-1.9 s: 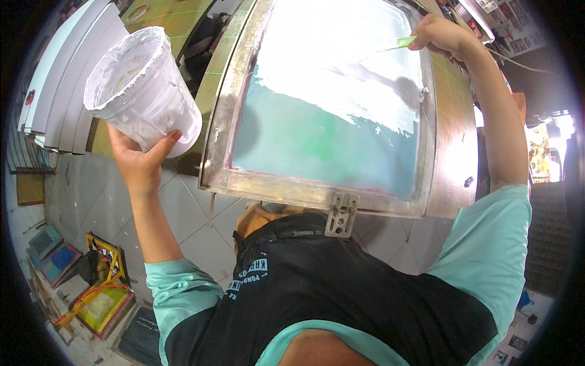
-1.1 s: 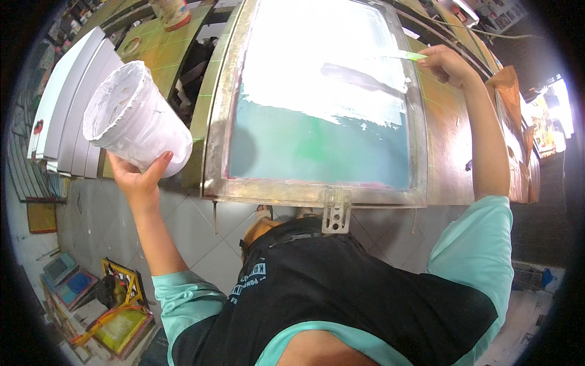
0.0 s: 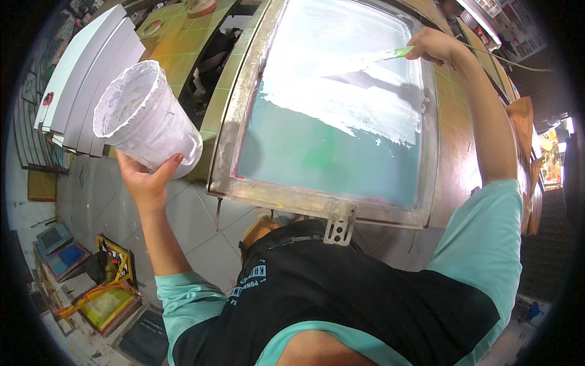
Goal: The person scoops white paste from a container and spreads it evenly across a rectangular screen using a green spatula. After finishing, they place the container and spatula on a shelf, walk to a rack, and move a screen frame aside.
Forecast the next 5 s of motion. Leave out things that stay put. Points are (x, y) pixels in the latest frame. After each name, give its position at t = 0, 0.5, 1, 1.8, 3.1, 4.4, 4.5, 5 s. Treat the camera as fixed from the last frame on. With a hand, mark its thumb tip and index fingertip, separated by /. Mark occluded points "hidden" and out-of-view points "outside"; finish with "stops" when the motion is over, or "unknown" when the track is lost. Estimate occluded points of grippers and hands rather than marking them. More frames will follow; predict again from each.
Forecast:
white plastic paste container: (149, 121) (144, 130) (151, 118) (170, 104) (165, 112) (176, 96) (187, 86) (264, 55)
green-handled spatula: (375, 59) (338, 49) (421, 97) (410, 110) (435, 81) (386, 68) (398, 67) (402, 58)
left hand: (176, 156)/(134, 124) (173, 162)/(131, 134) (176, 151)/(139, 121) (192, 139)/(155, 104) (188, 146)/(150, 115) (205, 136)/(157, 96) (213, 128)/(155, 89) (255, 99)/(198, 34)
right hand: (412, 56)/(411, 55) (374, 46)/(376, 46) (454, 116)/(448, 112) (438, 121)/(437, 120) (462, 83)/(468, 85) (419, 81)/(417, 80) (429, 87)/(426, 82) (461, 92)/(456, 77)

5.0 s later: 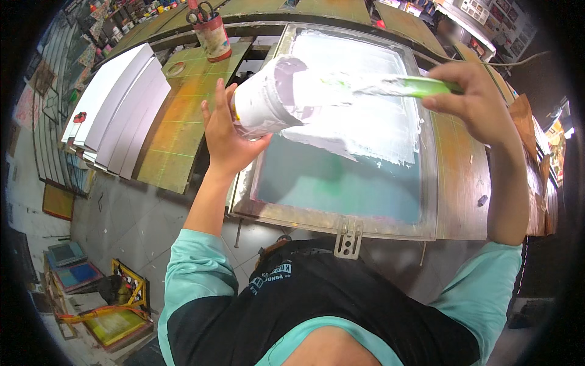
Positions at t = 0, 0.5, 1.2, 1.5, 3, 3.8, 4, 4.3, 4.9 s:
white plastic paste container: (272, 97) (279, 111) (250, 95) (237, 97) (222, 112) (278, 108) (291, 114) (295, 112) (261, 99)
green-handled spatula: (375, 87) (349, 108) (400, 110) (411, 105) (376, 128) (387, 110) (353, 114) (360, 107) (385, 104)
left hand: (266, 133)/(221, 79) (267, 129)/(247, 79) (253, 132)/(210, 91) (255, 133)/(221, 95) (243, 145)/(210, 113) (286, 146)/(244, 84) (287, 152)/(247, 87) (284, 151)/(248, 84) (262, 137)/(220, 87)
right hand: (424, 102)/(421, 91) (388, 123)/(382, 112) (429, 137)/(421, 132) (441, 141)/(434, 139) (402, 133)/(401, 133) (462, 134)/(458, 112) (417, 133)/(410, 107) (420, 133)/(416, 112) (429, 123)/(420, 119)

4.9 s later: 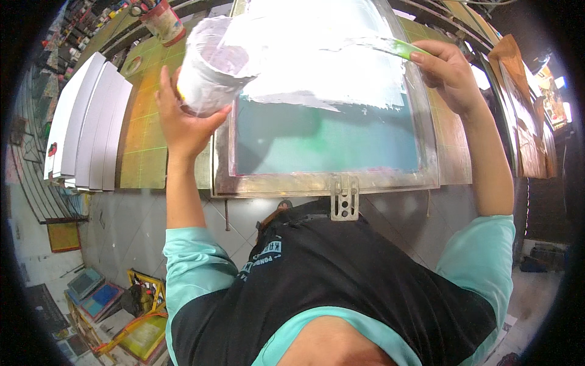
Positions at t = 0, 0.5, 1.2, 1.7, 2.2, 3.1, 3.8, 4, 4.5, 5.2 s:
white plastic paste container: (218, 66) (193, 77) (178, 96) (177, 102) (167, 106) (159, 125) (168, 128) (168, 127) (172, 123) (173, 128)
green-handled spatula: (361, 42) (388, 83) (331, 70) (371, 11) (317, 0) (291, 1) (297, 11) (295, 13) (297, 25) (299, 51)
left hand: (228, 106)/(170, 66) (218, 111)/(165, 80) (205, 126)/(154, 102) (202, 128)/(164, 105) (193, 133)/(159, 112) (186, 152)/(154, 135) (196, 157)/(163, 137) (197, 154)/(164, 137) (202, 153)/(170, 134) (204, 161)/(169, 139)
right hand: (417, 59)/(405, 55) (422, 92)/(422, 93) (363, 70)/(365, 76) (386, 27)/(390, 30) (336, 9)/(342, 9) (311, 4)/(314, 5) (321, 14)/(324, 12) (322, 15)/(323, 13) (327, 27)/(327, 22) (334, 49)/(332, 45)

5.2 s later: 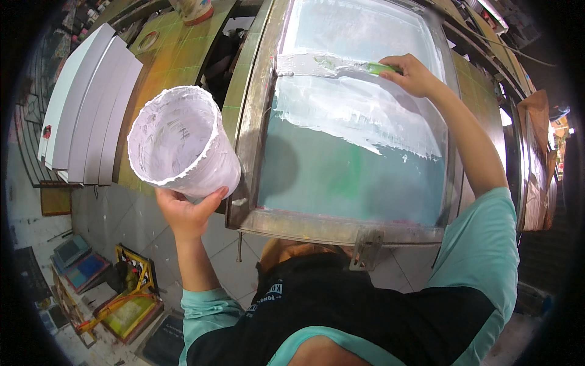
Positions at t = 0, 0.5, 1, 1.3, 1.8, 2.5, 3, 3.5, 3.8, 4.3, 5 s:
white plastic paste container: (184, 144) (170, 151) (215, 101) (262, 78) (265, 85) (272, 86) (295, 117) (230, 93) (186, 103) (167, 112) (181, 99)
green-handled spatula: (343, 66) (348, 97) (424, 69) (470, 96) (417, 122) (424, 139) (431, 165) (473, 97) (483, 79) (495, 127) (457, 128)
left hand: (219, 190)/(179, 156) (209, 195)/(164, 161) (229, 152)/(156, 106) (260, 130)/(170, 74) (258, 104)/(207, 63) (261, 133)/(188, 66) (269, 147)/(206, 79) (240, 138)/(161, 97) (221, 144)/(143, 113) (203, 147)/(145, 116) (212, 137)/(154, 100)
right hand: (384, 74)/(381, 68) (393, 102)/(388, 95) (473, 108)/(462, 97) (534, 157)/(522, 129) (475, 177)/(453, 156) (488, 193)/(498, 178) (479, 199)/(475, 182) (491, 137)/(485, 140) (493, 107)/(493, 116) (496, 170)/(497, 175) (472, 155)/(475, 164)

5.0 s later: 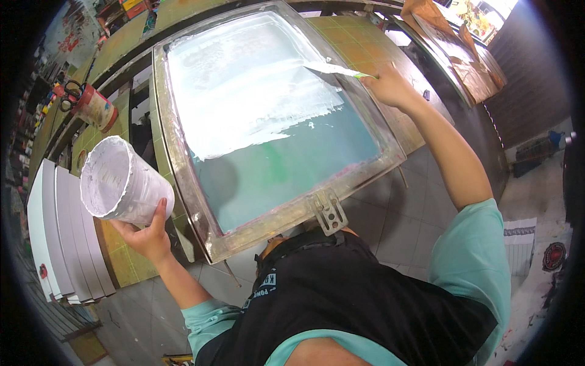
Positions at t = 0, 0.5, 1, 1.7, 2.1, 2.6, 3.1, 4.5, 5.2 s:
white plastic paste container: (126, 185) (122, 201) (127, 209) (143, 236) (150, 240) (150, 231) (138, 227) (120, 259) (116, 261)
green-handled spatula: (338, 70) (323, 48) (304, 29) (285, 14) (283, 8) (292, 11) (284, 19) (233, 33) (203, 45)
left hand: (161, 199)/(109, 195) (156, 213)/(110, 211) (161, 220)/(112, 222) (180, 239)/(130, 252) (191, 241)/(139, 257) (192, 235)/(137, 250) (180, 233)/(126, 244) (153, 265)/(113, 271) (146, 269)/(110, 271)
right hand: (363, 79)/(375, 84) (340, 43)/(354, 50) (322, 22)/(333, 24) (297, 5)/(302, 8) (290, 3)/(294, 6) (303, 19)/(308, 20) (293, 30)/(293, 31) (241, 45)/(243, 43) (210, 56)/(212, 54)

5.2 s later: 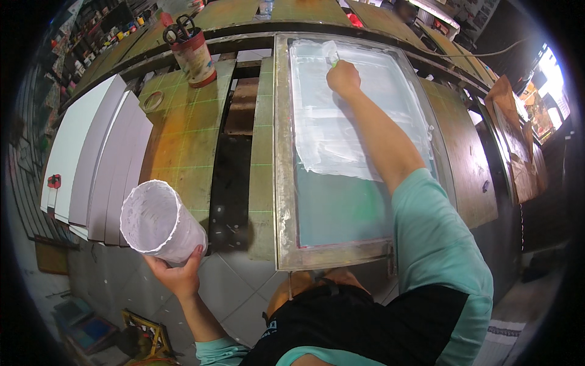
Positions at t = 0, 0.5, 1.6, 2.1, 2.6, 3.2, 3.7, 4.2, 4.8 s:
white plastic paste container: (163, 223) (162, 225) (186, 191) (285, 142) (285, 169) (171, 329) outside (175, 365) (87, 297)
green-handled spatula: (333, 59) (320, 58) (351, 54) (420, 140) (391, 150) (127, 299) (183, 365) (150, 354) (75, 285)
left hand: (198, 247)/(149, 230) (196, 248)/(151, 232) (223, 225)/(154, 204) (287, 182)/(216, 142) (276, 210)/(207, 168) (207, 322)/(168, 331) (235, 364)/outside (183, 359)/outside (91, 293)/(90, 307)
right hand: (336, 73)/(336, 71) (324, 73)/(325, 72) (380, 81)/(377, 77) (478, 163)/(466, 142) (440, 168)/(422, 139) (443, 211)/(388, 136) (237, 324)/(184, 324) (157, 291)/(148, 274) (87, 236)/(89, 227)

